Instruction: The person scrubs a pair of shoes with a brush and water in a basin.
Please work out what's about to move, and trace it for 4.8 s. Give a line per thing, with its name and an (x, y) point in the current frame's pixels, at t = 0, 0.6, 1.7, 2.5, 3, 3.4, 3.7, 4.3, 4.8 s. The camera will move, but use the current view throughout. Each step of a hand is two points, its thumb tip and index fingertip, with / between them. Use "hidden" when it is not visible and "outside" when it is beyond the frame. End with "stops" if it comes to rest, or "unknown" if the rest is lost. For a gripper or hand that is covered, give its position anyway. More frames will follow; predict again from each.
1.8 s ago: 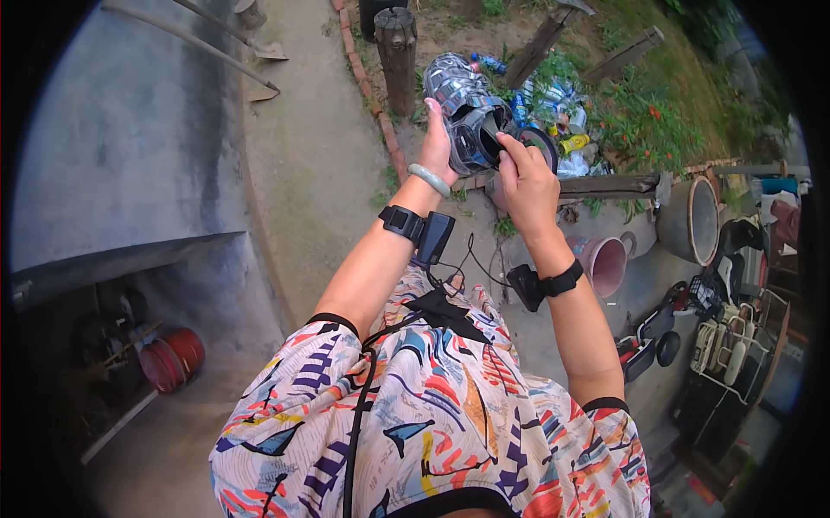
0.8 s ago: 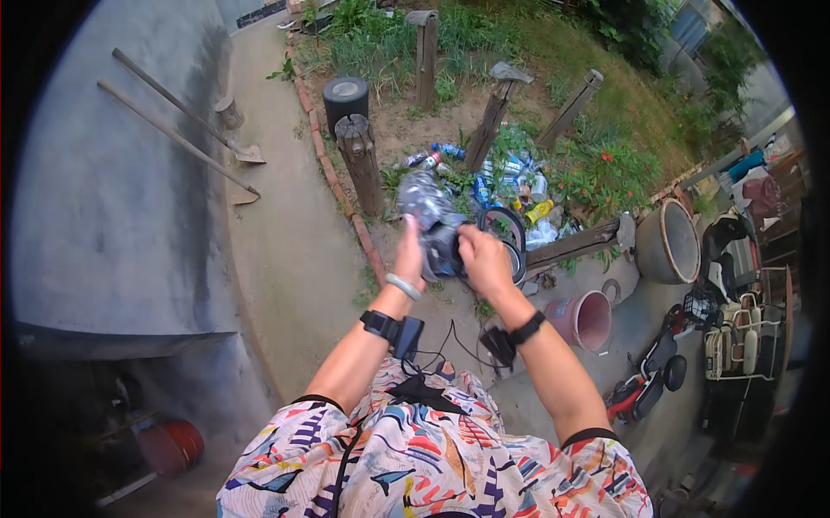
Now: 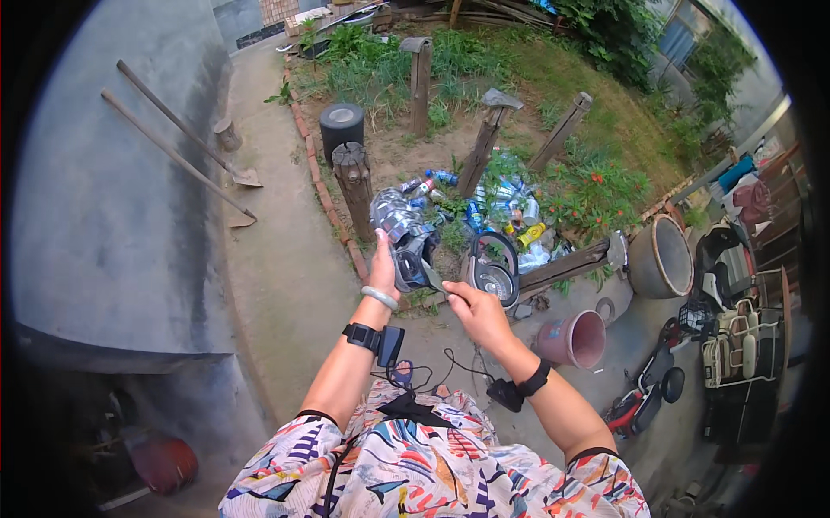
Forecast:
black strapped sandal: (406, 240) (419, 241) (424, 231) (419, 239) (440, 251) (442, 246) (435, 259) stops
long-handled scrub brush: (434, 277) (444, 272) (444, 258) (451, 282) (451, 282) (473, 305) (446, 295) (445, 308) (449, 310)
left hand: (376, 230)/(412, 230) (397, 233)/(426, 233) (391, 222)/(431, 220) (389, 231)/(416, 226) (429, 238)/(442, 236) (436, 254)/(434, 229) (420, 243)/(435, 244) (426, 251)/(430, 239) (431, 254)/(433, 242)
right hand: (450, 295)/(446, 281) (457, 280)/(459, 276) (460, 265)/(460, 261) (479, 303)/(477, 292) (473, 298)/(460, 280) (455, 286)/(448, 287) (458, 303)/(445, 283) (447, 304)/(438, 300) (450, 307)/(443, 293)

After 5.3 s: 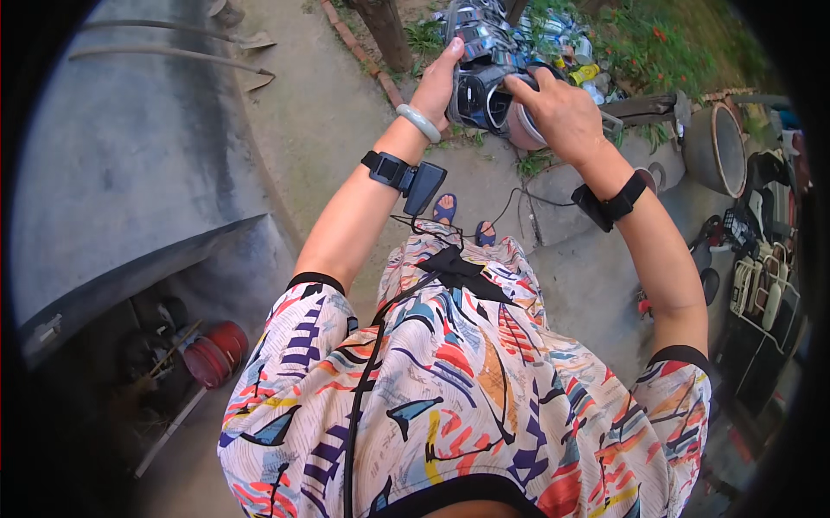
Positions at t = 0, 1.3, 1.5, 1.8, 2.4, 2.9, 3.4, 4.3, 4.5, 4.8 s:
black strapped sandal: (482, 67) (490, 86) (490, 79) (492, 76) (472, 70) (498, 76) (489, 69) (554, 121) (597, 166) (639, 243)
long-handled scrub brush: (506, 85) (504, 98) (508, 107) (535, 140) (514, 105) (534, 106) (523, 104) (570, 159) (605, 207) (637, 280)
left hand: (461, 39)/(479, 44) (469, 54)/(506, 70) (473, 49)/(497, 59) (473, 60)/(480, 54) (446, 48)/(477, 55) (474, 57)/(490, 58) (468, 53)/(492, 56) (550, 94)/(565, 110) (604, 146)/(606, 159) (654, 230)/(645, 241)
right hand: (522, 105)/(513, 90) (534, 125)/(509, 96) (533, 134)/(513, 102) (512, 111)/(494, 105) (529, 125)/(517, 87) (536, 119)/(529, 94) (539, 116)/(530, 101) (568, 182)/(568, 172) (601, 216)/(602, 212) (633, 291)/(632, 287)

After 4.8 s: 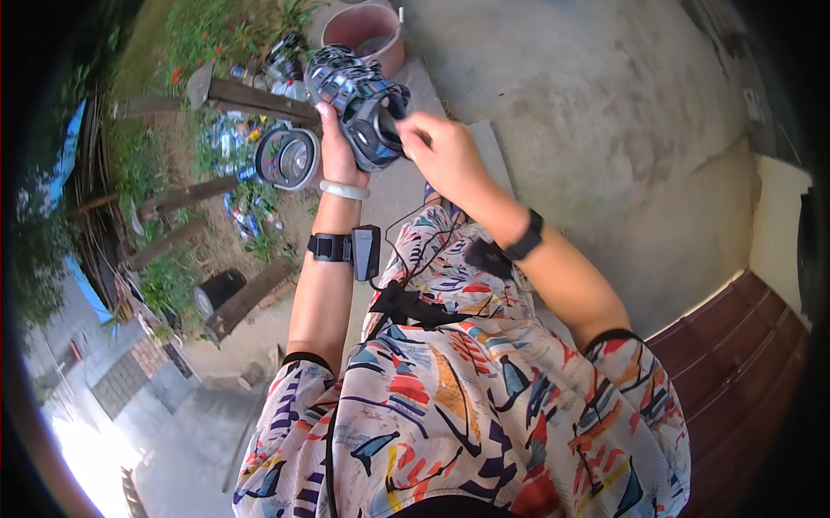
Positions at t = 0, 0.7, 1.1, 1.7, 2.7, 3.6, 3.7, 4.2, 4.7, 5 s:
black strapped sandal: (358, 106) (590, 28) (630, 11) (680, 38) hidden hidden hidden hidden hidden hidden
long-handled scrub brush: (393, 120) (587, 65) (646, 61) (703, 30) hidden hidden hidden hidden hidden hidden
left hand: (324, 103)/(360, 87) (568, 2)/(580, 15) (633, 5)/outside (684, 36)/(669, 28) unknown
right hand: (411, 124)/(409, 123) (612, 60)/(614, 72) (654, 77)/(656, 82) (698, 43)/(702, 38) unknown

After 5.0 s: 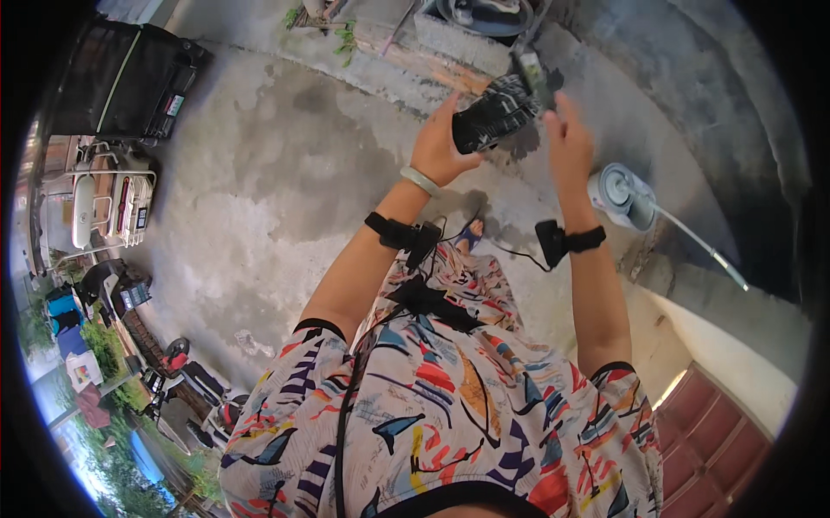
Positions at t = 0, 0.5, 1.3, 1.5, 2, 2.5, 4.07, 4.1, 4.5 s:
black strapped sandal: (494, 114) (496, 69) (499, 40) (504, 45) (497, 66) (504, 37) (470, 18) (473, 17) (480, 26)
long-handled scrub brush: (536, 78) (535, 60) (573, 50) (582, 58) (578, 60) (567, 52) (506, 46) (508, 45) (504, 26)
left hand: (481, 158)/(458, 93) (495, 89)/(466, 64) (486, 49)/(491, 31) (498, 56)/(505, 36) (482, 71)/(489, 65) (497, 48)/(503, 25) (455, 16)/(462, 15) (456, 17)/(464, 16) (457, 22)/(475, 22)
right hand: (545, 115)/(558, 100) (550, 86)/(550, 75) (589, 60)/(587, 61) (596, 66)/(594, 68) (593, 66)/(591, 69) (584, 56)/(582, 61) (513, 56)/(509, 52) (514, 57)/(509, 52) (521, 33)/(514, 30)

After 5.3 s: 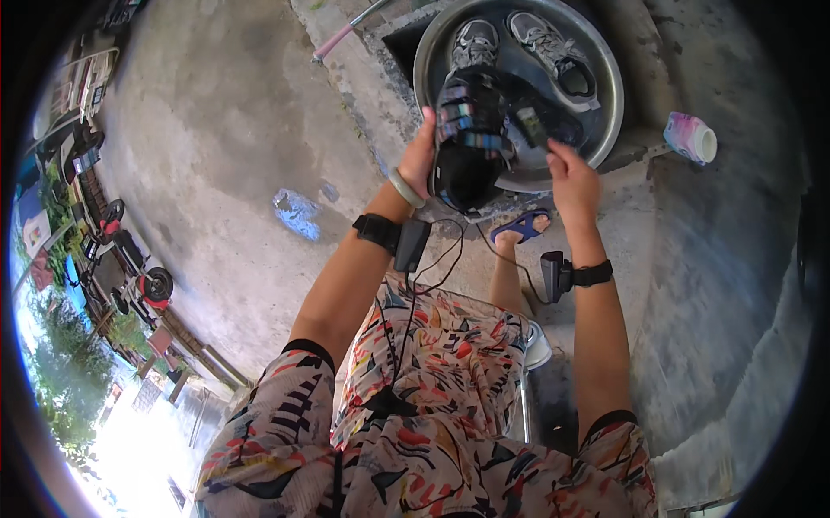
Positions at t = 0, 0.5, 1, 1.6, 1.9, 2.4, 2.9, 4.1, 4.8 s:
black strapped sandal: (471, 139) (463, 137) (523, 133) (552, 122) (549, 118) (556, 99) (413, 28) (379, 50) (432, 44)
long-handled scrub brush: (534, 131) (530, 132) (576, 170) (593, 210) (595, 213) (565, 211) (551, 202) (551, 189) (583, 178)
black strapped sandal: (547, 117) (547, 117) (547, 117) (547, 117) (547, 117) (547, 117) (547, 117) (547, 117) (546, 98)
left hand: (426, 107)/(475, 119) (418, 112)/(480, 118) (525, 124)/(491, 81) (508, 135)/(526, 89) (502, 113)/(522, 81) (539, 127)/(493, 39) (454, 43)/(418, 23) (358, 46)/(362, 44) (527, 112)/(537, 86)
right hand: (553, 156)/(554, 141) (544, 170)/(542, 155) (580, 203)/(583, 192) (592, 245)/(593, 234) (594, 249)/(595, 238) (568, 252)/(568, 239) (557, 241)/(559, 229) (554, 226)/(555, 215) (578, 217)/(581, 206)

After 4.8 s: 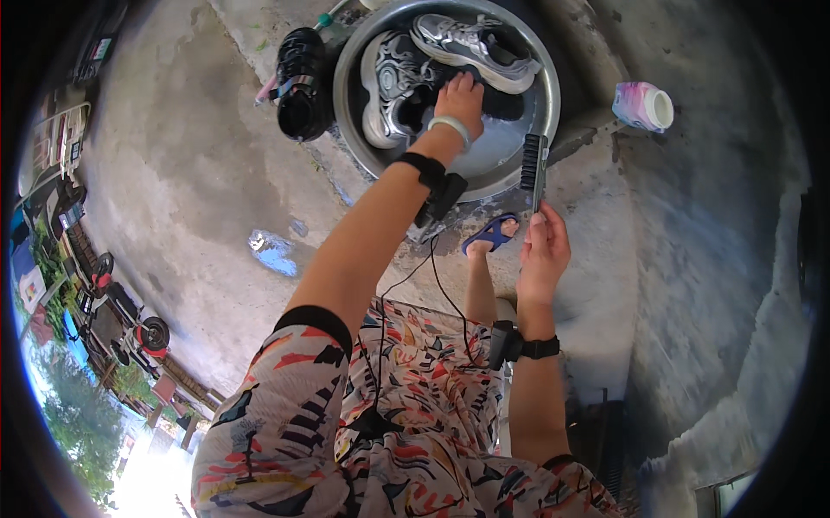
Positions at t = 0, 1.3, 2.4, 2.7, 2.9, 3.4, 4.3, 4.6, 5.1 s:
long-handled scrub brush: (536, 172) (548, 141) (663, 97) (644, 84) (639, 84) (656, 86) (636, 85) (669, 96) (647, 83)
black strapped sandal: (485, 96) (471, 106) (437, 105) (374, 119) (364, 127) (383, 133) (415, 143) (411, 146) (420, 141)
left hand: (472, 115)/(479, 85) (482, 143)/(525, 124) (441, 153)/(350, 89) (411, 159)/(321, 110) (402, 166)/(315, 119) (402, 174)/(326, 118) (386, 155)/(384, 122) (382, 159)/(386, 125) (387, 154)/(387, 120)
right hand: (536, 215)/(539, 203) (548, 169)/(507, 164) (638, 123)/(648, 116) (624, 111)/(630, 110) (619, 114)/(624, 112) (630, 116)/(634, 112) (627, 124)/(628, 118) (642, 116)/(637, 104) (624, 112)/(628, 111)

